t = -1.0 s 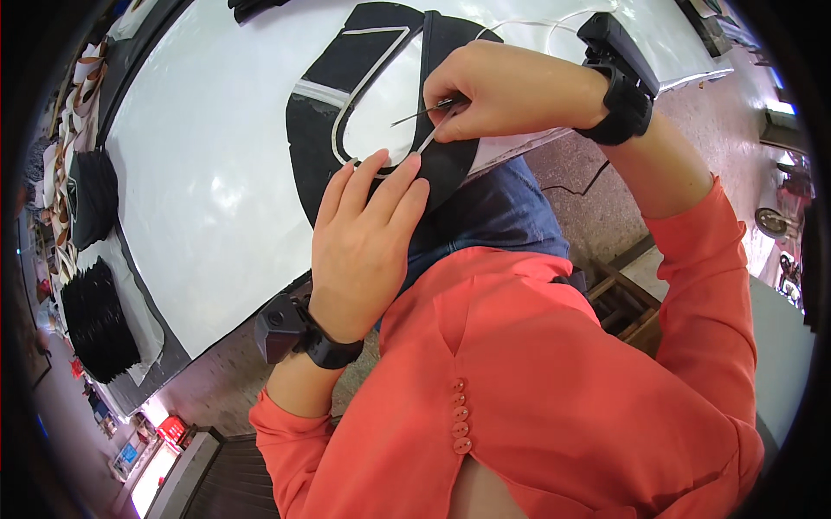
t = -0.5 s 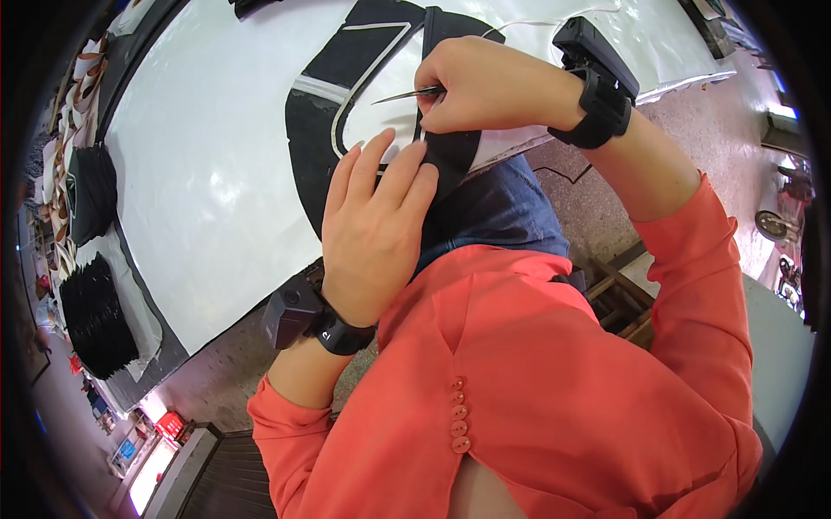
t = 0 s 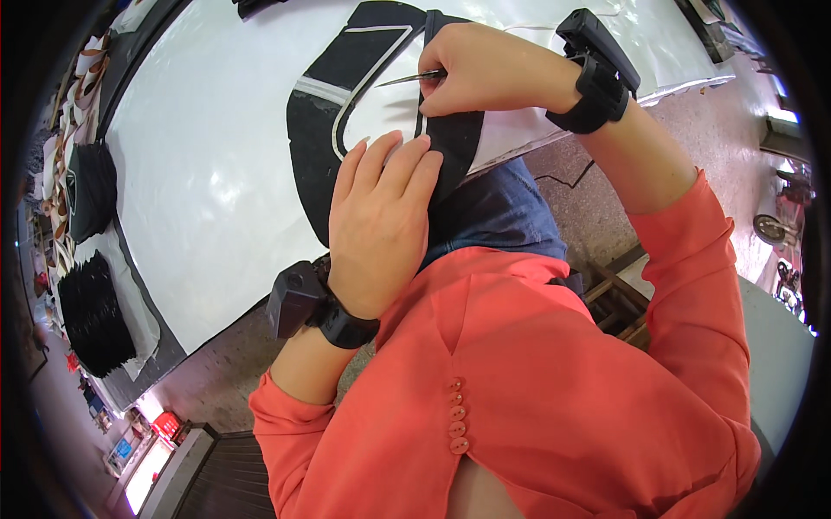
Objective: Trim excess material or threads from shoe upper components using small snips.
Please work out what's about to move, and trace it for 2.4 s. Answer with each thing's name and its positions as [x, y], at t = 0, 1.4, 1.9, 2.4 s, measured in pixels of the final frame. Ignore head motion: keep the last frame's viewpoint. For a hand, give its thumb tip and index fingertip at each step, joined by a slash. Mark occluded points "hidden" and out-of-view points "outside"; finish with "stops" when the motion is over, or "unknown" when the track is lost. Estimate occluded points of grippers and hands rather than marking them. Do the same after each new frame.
small metal snips: [423, 75] [439, 64] [454, 39] [443, 48]
thin white reinforcing tape: [423, 125] [431, 118] [439, 93] [436, 99]
left hand: [402, 192]/[430, 159] [408, 187]/[434, 163] [412, 175]/[439, 147] [416, 165]/[440, 138]
right hand: [435, 105]/[448, 90] [442, 91]/[457, 82] [453, 68]/[462, 66] [447, 77]/[461, 75]

